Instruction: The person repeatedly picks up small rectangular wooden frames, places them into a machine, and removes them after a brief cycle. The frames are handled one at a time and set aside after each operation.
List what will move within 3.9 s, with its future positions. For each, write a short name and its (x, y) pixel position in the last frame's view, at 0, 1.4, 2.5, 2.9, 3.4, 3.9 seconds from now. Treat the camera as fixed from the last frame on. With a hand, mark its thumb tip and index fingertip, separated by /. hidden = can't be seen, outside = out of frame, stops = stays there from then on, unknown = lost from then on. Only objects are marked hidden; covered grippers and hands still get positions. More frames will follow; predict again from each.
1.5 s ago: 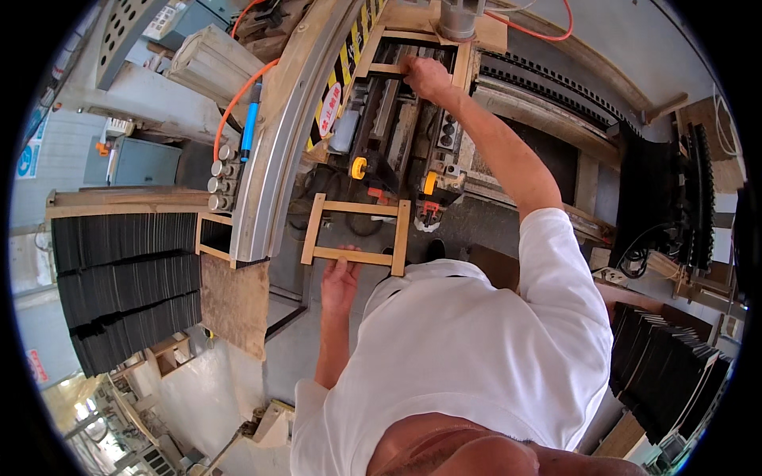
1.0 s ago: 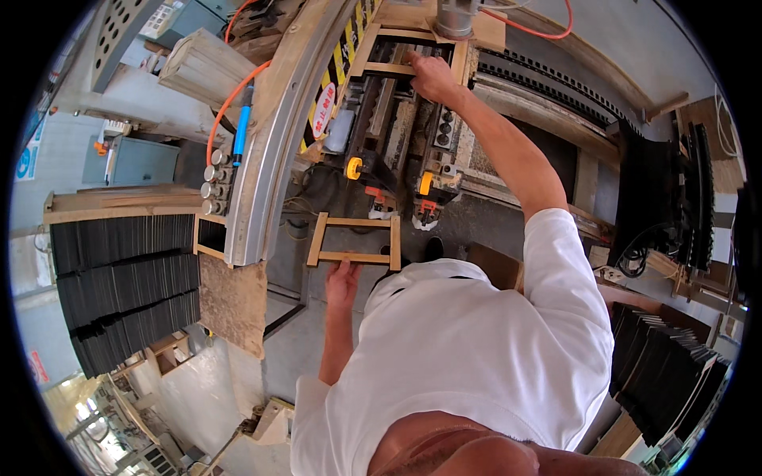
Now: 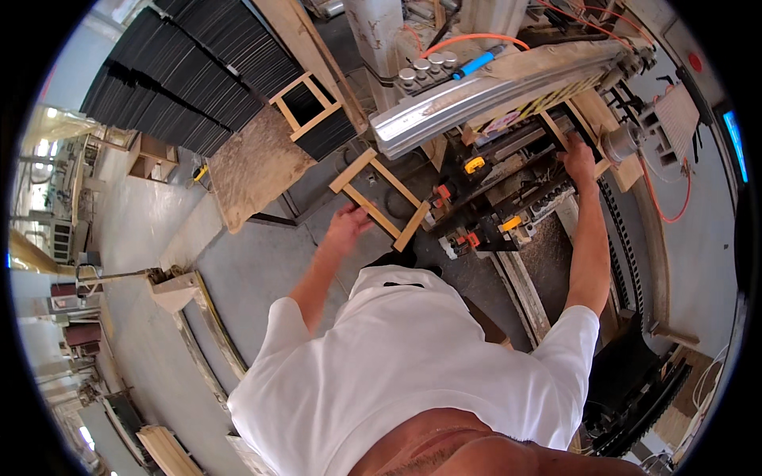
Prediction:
small rectangular wooden frame: (380, 199) (305, 100) stops
small rectangular wooden frame: (569, 129) (575, 143) (575, 143) (575, 143) (562, 153) (543, 160)
small rectangular wooden frame: hidden (474, 413) (502, 427) (536, 398) (589, 261) (555, 168)
left hand: (364, 207)/(369, 203) (324, 128)/(320, 112) (490, 200)/(491, 195) (561, 143)/(549, 147) (542, 155)/(540, 160) (520, 175)/(526, 172)
right hand: (561, 154)/(568, 135) (482, 281)/(492, 278) (477, 416)/(488, 419) (496, 399)/(509, 402) (549, 289)/(559, 284) (535, 193)/(544, 186)

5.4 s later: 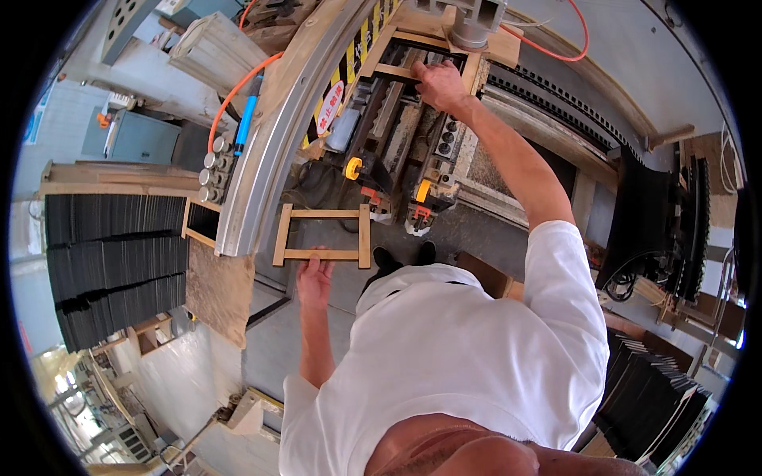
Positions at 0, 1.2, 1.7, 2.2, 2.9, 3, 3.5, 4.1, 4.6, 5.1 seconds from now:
small rectangular wooden frame: (323, 234) (212, 246) (208, 215) (199, 222) stops
small rectangular wooden frame: (423, 59) (415, 54) (431, 70) (431, 70) (431, 70) (431, 70) (431, 70) (423, 61) (411, 126) (392, 168)
small rectangular wooden frame: (531, 362) (531, 362) (531, 362) (531, 362) (537, 357) (538, 361) (546, 370) (550, 312) (429, 125) (429, 84)
left hand: (313, 256)/(315, 247) (208, 262)/(210, 257) (204, 227)/(206, 234) (234, 219)/(221, 211) (289, 232)/(281, 221) (319, 233)/(317, 221) (384, 139)/(388, 132) (407, 60)/(408, 64) (405, 147)/(411, 139) (386, 185)/(389, 169)
right hand: (423, 85)/(420, 73) (425, 76)/(433, 61) (412, 188)/(418, 180) (438, 247)/(441, 243) (516, 353)/(531, 350) (513, 356)/(529, 353) (525, 360)/(535, 358) (522, 328)/(532, 324) (431, 155)/(430, 143) (430, 112)/(427, 97)

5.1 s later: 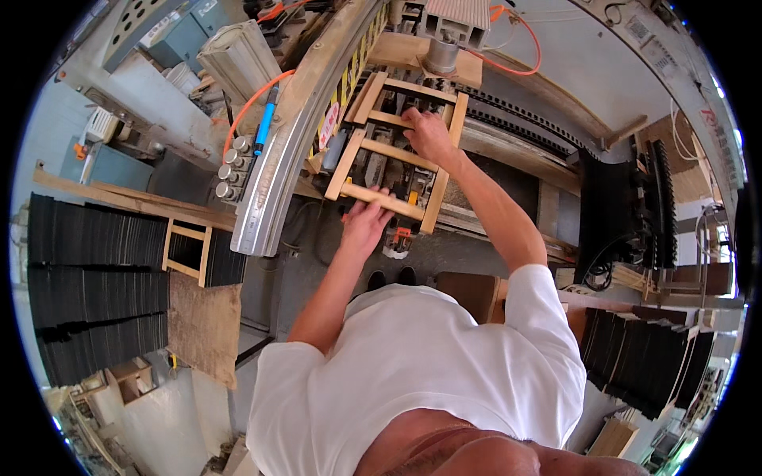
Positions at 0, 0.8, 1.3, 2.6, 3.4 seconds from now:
small rectangular wooden frame: (388, 178) (333, 230) (328, 250) (180, 270) (180, 255)
small rectangular wooden frame: (412, 107) (404, 86) (405, 85) (388, 84) (397, 98)
left hand: (377, 202)/(378, 188) (317, 266)/(314, 252) (318, 274)/(314, 265) (177, 286)/(178, 282) (212, 253)/(200, 245)
right hand: (411, 133)/(408, 120) (399, 109)/(393, 99) (398, 109)/(392, 97) (399, 96)/(404, 80) (451, 246)/(456, 240)

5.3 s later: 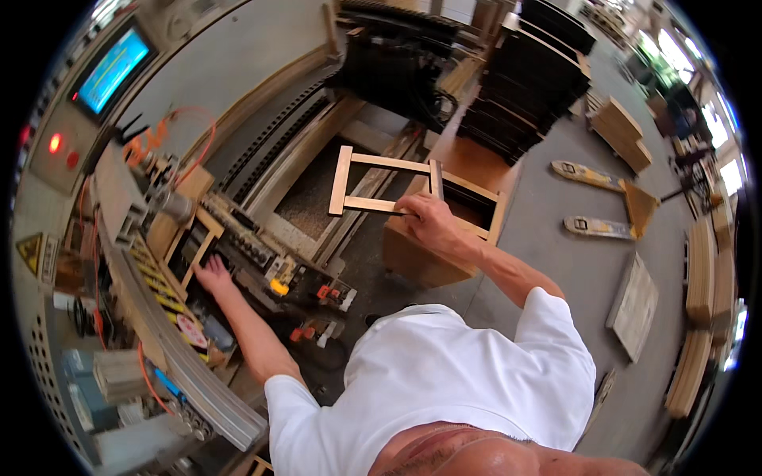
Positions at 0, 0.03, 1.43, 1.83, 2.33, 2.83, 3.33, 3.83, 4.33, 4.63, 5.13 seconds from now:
small rectangular wooden frame: (193, 248) (184, 260) (277, 345) (288, 361) (308, 376) (319, 390) (307, 474) outside outside stops
small rectangular wooden frame: (386, 184) (367, 186) (189, 264) (184, 257) (184, 258) (184, 258) (180, 262) (187, 262) stops
small rectangular wooden frame: (469, 209) (469, 209) (469, 209) (469, 209) (469, 209) (469, 209) (469, 209) (469, 209) (469, 209) (451, 209) (453, 200)
left hand: (189, 260)/(200, 261) (191, 261)/(199, 257) (306, 365)/(295, 358) (314, 381)/(306, 375) (325, 390)/(321, 386) (329, 394)/(327, 389) outside outside (286, 466)/(275, 474) (283, 470)/outside (301, 374)/(294, 373)
right hand: (410, 216)/(404, 208) (403, 217)/(396, 208) (214, 263)/(205, 264) (207, 259)/(198, 259) (209, 260)/(199, 259) (206, 255)/(196, 253) (201, 254)/(192, 248) (258, 290)/(254, 283) (334, 267)/(329, 262) (414, 215)/(412, 204) (457, 225)/(455, 214)

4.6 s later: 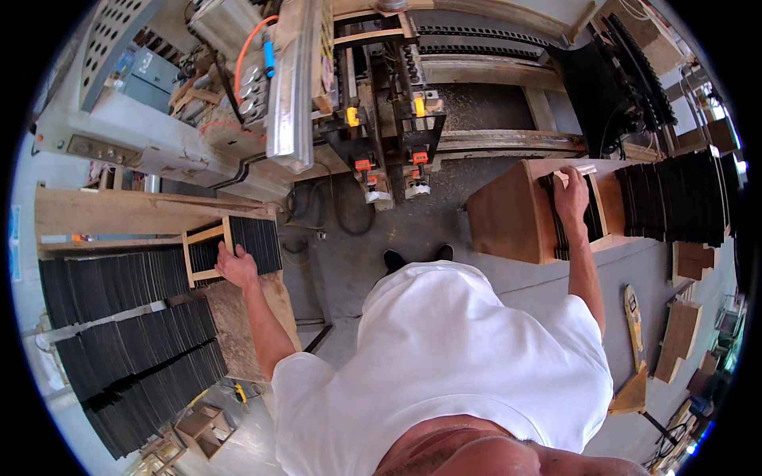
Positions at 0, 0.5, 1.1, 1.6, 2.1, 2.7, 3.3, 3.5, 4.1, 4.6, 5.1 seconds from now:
small rectangular wooden frame: (373, 27) (373, 27) (373, 27) (366, 30) (375, 50) (390, 87) (391, 131) (376, 141) (366, 174) (366, 185) (376, 190)
small rectangular wooden frame: (580, 205) (586, 205) (595, 170) (530, 88) (383, 45) (373, 31) (368, 32) (370, 31) (369, 34) (362, 37) (359, 36)
left hand: (237, 246)/(221, 243) (355, 185)/(349, 179) (362, 53)/(360, 62) (359, 45)/(362, 52) (379, 82)/(377, 73) (386, 128)/(381, 119) (387, 184)/(381, 172) (375, 191)/(371, 179) (357, 210)/(356, 202) (358, 221)/(353, 216) (366, 221)/(364, 217)
right hand: (556, 178)/(562, 170) (568, 222)/(575, 214) (585, 200)/(590, 192) (531, 129)/(533, 120) (398, 69)/(396, 61) (381, 50)/(375, 43) (380, 49)/(372, 43) (379, 47)/(372, 41) (369, 46)/(363, 38) (425, 12)/(431, 4) (387, 37)/(386, 29)

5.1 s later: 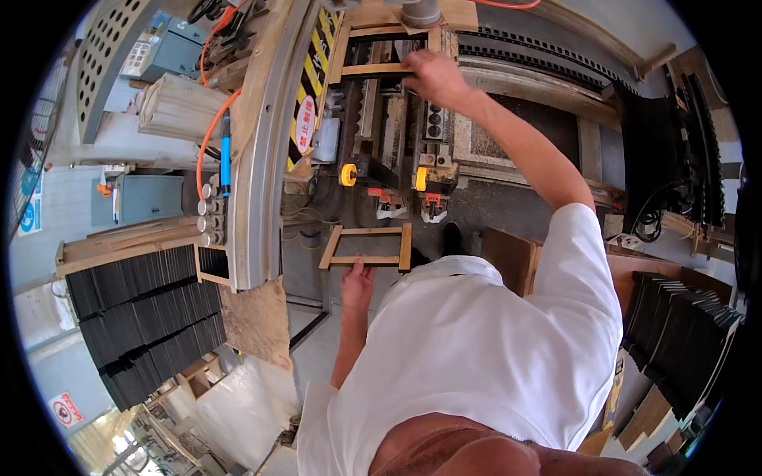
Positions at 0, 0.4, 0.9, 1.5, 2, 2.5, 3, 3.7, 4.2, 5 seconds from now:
small rectangular wooden frame: (367, 246) (355, 256) (354, 244) (374, 247) (373, 253) (371, 259) (369, 270) (327, 273) (233, 308) (212, 270)
small rectangular wooden frame: (386, 51) (395, 48) (390, 51) (382, 54) (384, 51) (385, 52) (384, 48) (387, 42) (377, 50) (376, 72)
left hand: (358, 262)/(359, 255) (351, 268)/(353, 263) (350, 255)/(349, 250) (364, 256)/(362, 251) (362, 263)/(360, 259) (365, 267)/(363, 263) (370, 276)/(368, 275) (334, 287)/(331, 282) (240, 324)/(238, 318) (235, 265)/(220, 264)
right hand: (409, 70)/(410, 58) (403, 72)/(398, 62) (403, 72)/(393, 63) (391, 76)/(383, 63) (441, 54)/(451, 41) (437, 50)/(442, 40) (399, 69)/(389, 58) (400, 72)/(395, 59) (395, 62)/(395, 52) (431, 228)/(433, 222)

